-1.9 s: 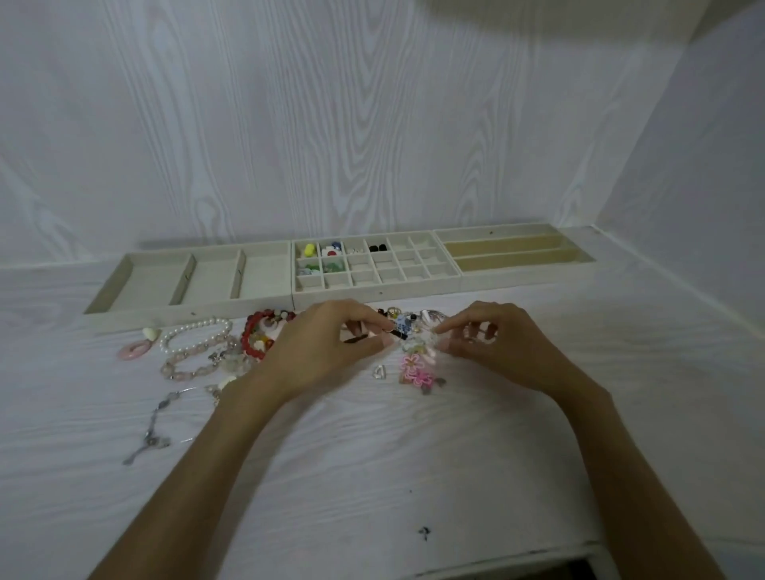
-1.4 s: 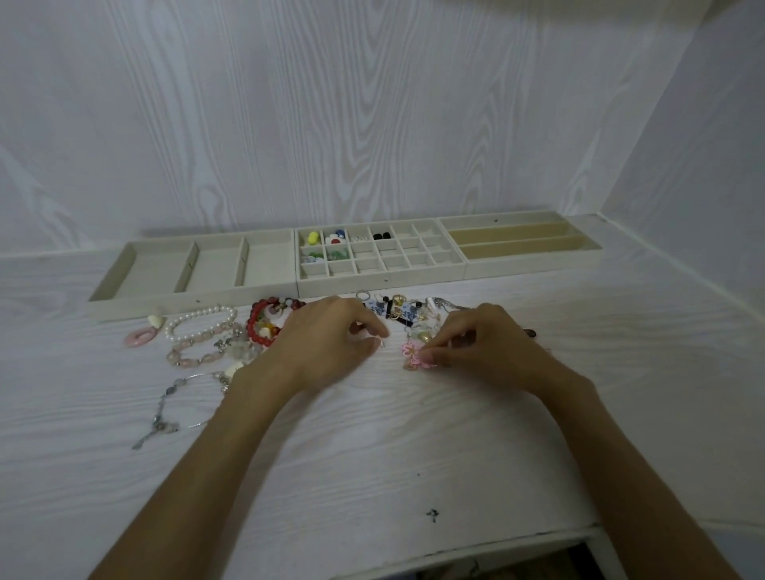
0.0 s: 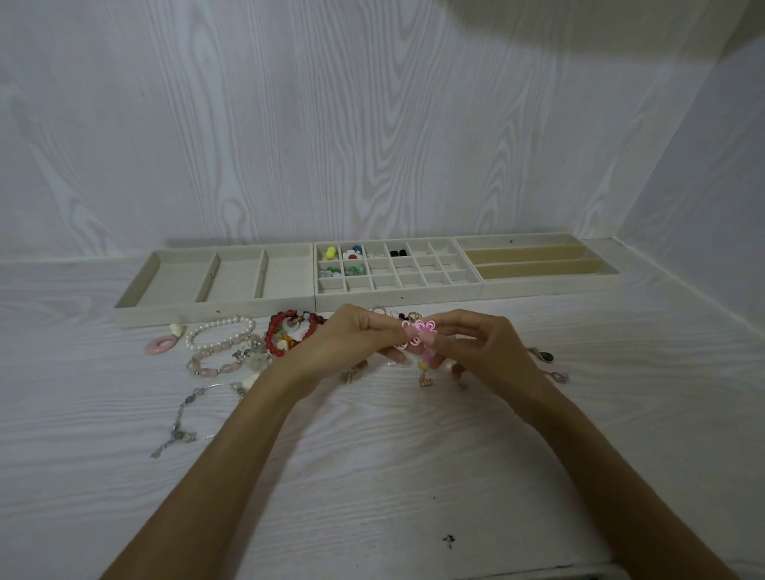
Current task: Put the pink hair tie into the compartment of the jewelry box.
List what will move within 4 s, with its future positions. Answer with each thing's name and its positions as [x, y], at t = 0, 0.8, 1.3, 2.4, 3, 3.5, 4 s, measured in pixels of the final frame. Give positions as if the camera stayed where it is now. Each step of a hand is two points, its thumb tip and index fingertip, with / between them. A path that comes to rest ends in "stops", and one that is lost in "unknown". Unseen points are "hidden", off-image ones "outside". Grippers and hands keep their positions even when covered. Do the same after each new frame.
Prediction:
pink flower-shaped hair tie: [418, 331] [427, 323] [437, 315] [392, 286] [406, 216] [410, 218] [370, 230]
pink flower-shaped hair tie: [423, 347] [442, 346] [426, 340] [423, 376] stops
left hand: [417, 328]/[426, 338] [413, 328]/[417, 337] [416, 333]/[420, 329] [385, 281]/[386, 282] [401, 217]/[402, 214] [401, 216]/[405, 216] [365, 238]/[370, 240]
right hand: [421, 336]/[418, 325] [438, 321]/[419, 316] [445, 312]/[429, 307] [400, 283]/[392, 279] [422, 211]/[412, 202] [417, 194]/[424, 190] [368, 213]/[369, 210]

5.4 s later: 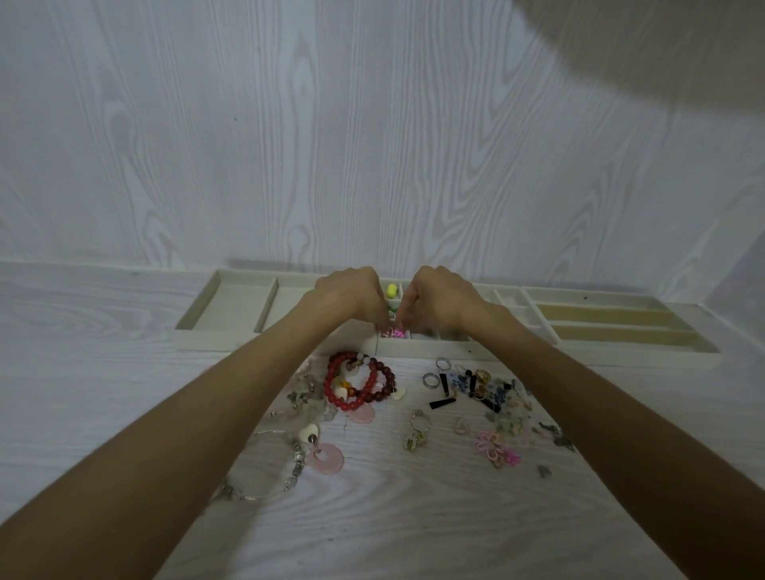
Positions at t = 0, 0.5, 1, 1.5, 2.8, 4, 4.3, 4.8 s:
pink flower-shaped hair tie: [495, 451] [495, 451] [495, 451] [496, 445] [474, 411] [400, 325] [398, 329] [399, 331]
left hand: [393, 327]/[383, 313] [386, 310]/[399, 327] [404, 311]/[404, 320] [481, 429]/[495, 423] [485, 415]/[489, 410] [398, 320]/[399, 319] [398, 322]/[392, 321] [378, 298]/[395, 304]
right hand: [399, 320]/[394, 318] [418, 306]/[392, 325] [453, 329]/[430, 343] [511, 453]/[509, 439] [492, 399]/[481, 386] [407, 308]/[405, 306] [398, 317]/[396, 320] [406, 314]/[401, 312]

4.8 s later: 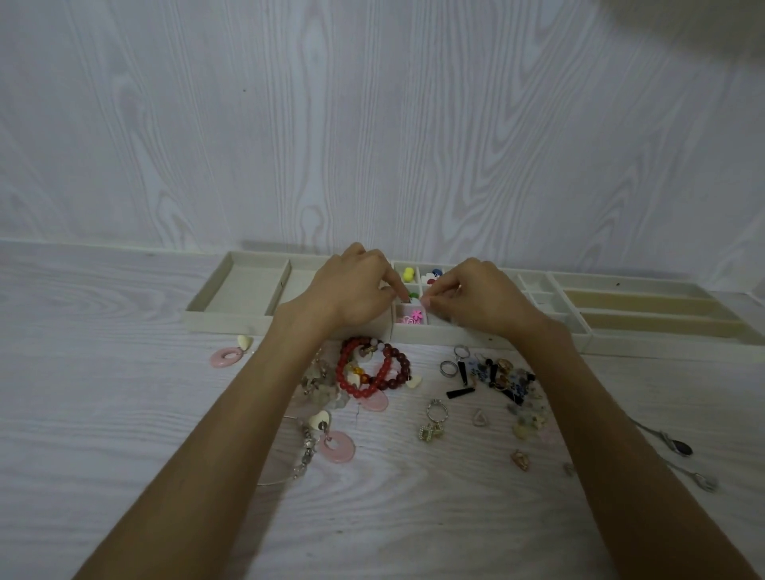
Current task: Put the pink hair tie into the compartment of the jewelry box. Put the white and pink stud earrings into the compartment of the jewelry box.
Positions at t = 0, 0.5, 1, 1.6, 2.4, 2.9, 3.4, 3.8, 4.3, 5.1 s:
pink hoop earring with white heart stud: [332, 440] [332, 440] [332, 440] [332, 440] [326, 444] [372, 372] [389, 367] [450, 278] [443, 308] [442, 317]
left hand: [393, 281]/[411, 288] [405, 316]/[424, 302] [406, 298]/[409, 298] [369, 298]/[385, 302] [329, 361]/[354, 369] [346, 340]/[366, 366] [390, 367]/[398, 339] [448, 282]/[441, 274] [449, 303]/[441, 298] [410, 298]/[437, 300]
right hand: [423, 299]/[418, 296] [472, 321]/[421, 304] [464, 314]/[412, 292] [474, 317]/[444, 316] [327, 434]/[326, 437] [383, 366]/[369, 358] [394, 350]/[392, 347] [457, 270]/[457, 266] [445, 297]/[455, 300] [438, 316]/[443, 313]

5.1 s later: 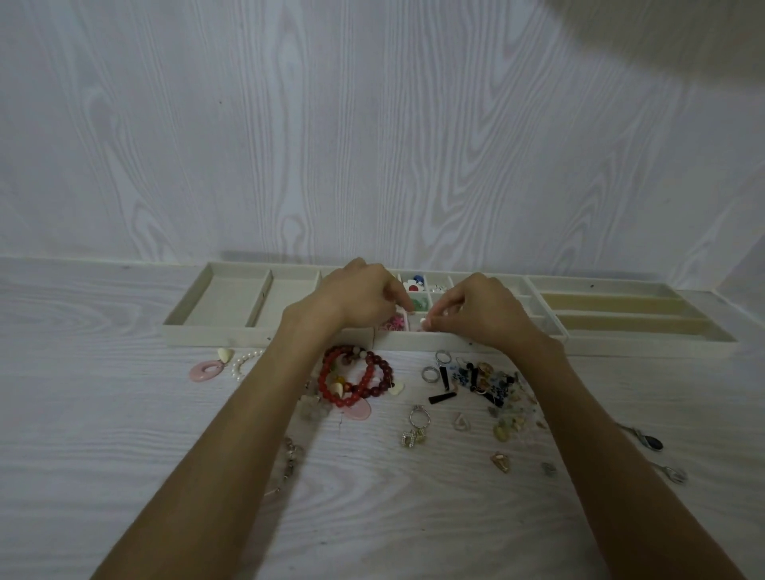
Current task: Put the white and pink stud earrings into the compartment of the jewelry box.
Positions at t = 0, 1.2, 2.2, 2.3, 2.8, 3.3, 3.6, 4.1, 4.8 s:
pink hoop earring with white heart stud: [210, 367] [210, 367] [210, 367] [210, 367] [210, 367] [210, 367] [210, 367] [232, 357] [413, 285]
left hand: [391, 305]/[417, 306] [403, 300]/[422, 317] [413, 304]/[412, 314] [416, 304]/[420, 320] [406, 303]/[424, 323] [286, 302]/[306, 306] [193, 353]/[200, 345] [228, 348]/[226, 355] [406, 265]/[399, 265]
right hand: [419, 323]/[424, 319] [423, 311]/[414, 311] [422, 313]/[423, 305] [421, 313]/[422, 302] [442, 298]/[421, 303] [398, 316]/[379, 321] [295, 360]/[273, 344] [273, 366]/[234, 367] [423, 284]/[423, 271]

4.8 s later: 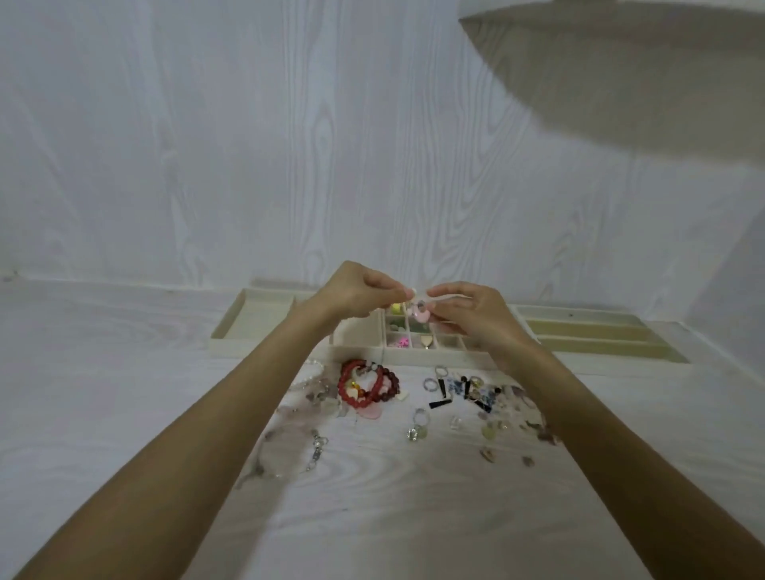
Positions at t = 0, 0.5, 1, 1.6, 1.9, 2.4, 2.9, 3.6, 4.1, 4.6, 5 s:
pink hoop earring with white heart stud: [418, 309] [420, 328] [420, 340] [421, 339] [423, 340] [423, 340] [420, 342] [418, 341] [420, 340] [426, 339] [419, 342]
left hand: [413, 292]/[407, 293] [422, 326]/[417, 328] [421, 336]/[418, 337] [424, 331]/[417, 324] [423, 329]/[421, 323] [411, 332]/[428, 325] [411, 328]/[427, 329] [365, 331]/[391, 321] [411, 328]/[427, 326] [423, 326]/[419, 322] [415, 311]/[417, 312]
right hand: [426, 308]/[426, 298] [432, 337]/[422, 325] [428, 339]/[425, 332] [444, 322]/[420, 322] [447, 322]/[423, 323] [454, 326]/[423, 316] [457, 329]/[428, 332] [461, 342]/[425, 326] [458, 334]/[426, 326] [434, 339]/[425, 339] [435, 336]/[427, 336]

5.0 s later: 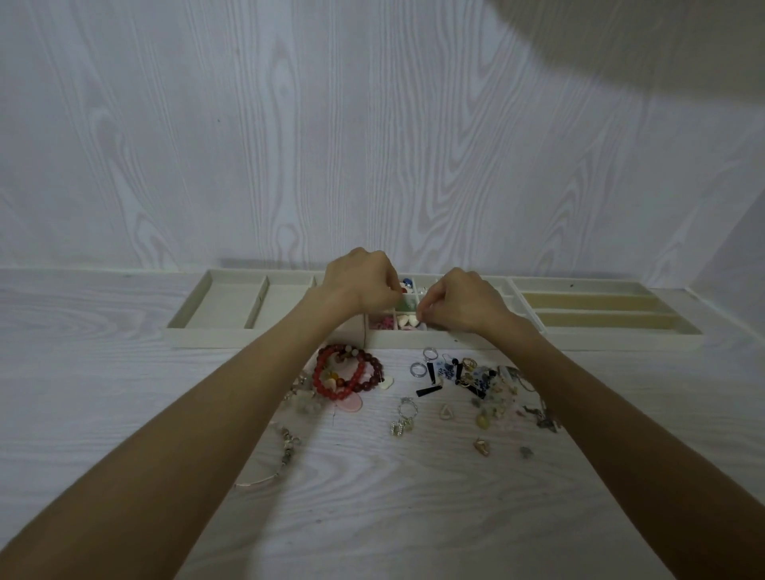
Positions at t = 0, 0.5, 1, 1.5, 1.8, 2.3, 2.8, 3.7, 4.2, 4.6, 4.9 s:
pink disc earring with white stud: [349, 403] [349, 403] [348, 395] [398, 372] [432, 364] [448, 306] [440, 318] [435, 323] stops
left hand: [399, 287]/[402, 288] [310, 338]/[329, 338] [299, 367]/[336, 362] [393, 380]/[409, 368] [424, 375]/[432, 370] [444, 294]/[431, 288] [444, 309]/[439, 298] [440, 318]/[434, 306] [440, 319]/[432, 308] [425, 289]/[422, 288] [382, 313]/[383, 312]
right hand: [421, 314]/[414, 315] [390, 363]/[381, 358] [341, 391]/[347, 392] [405, 368]/[392, 386] [442, 352]/[423, 363] [458, 305]/[452, 304] [441, 317]/[444, 314] [471, 312]/[434, 326] [476, 308]/[439, 318] [475, 306]/[440, 319] [447, 310]/[421, 321]

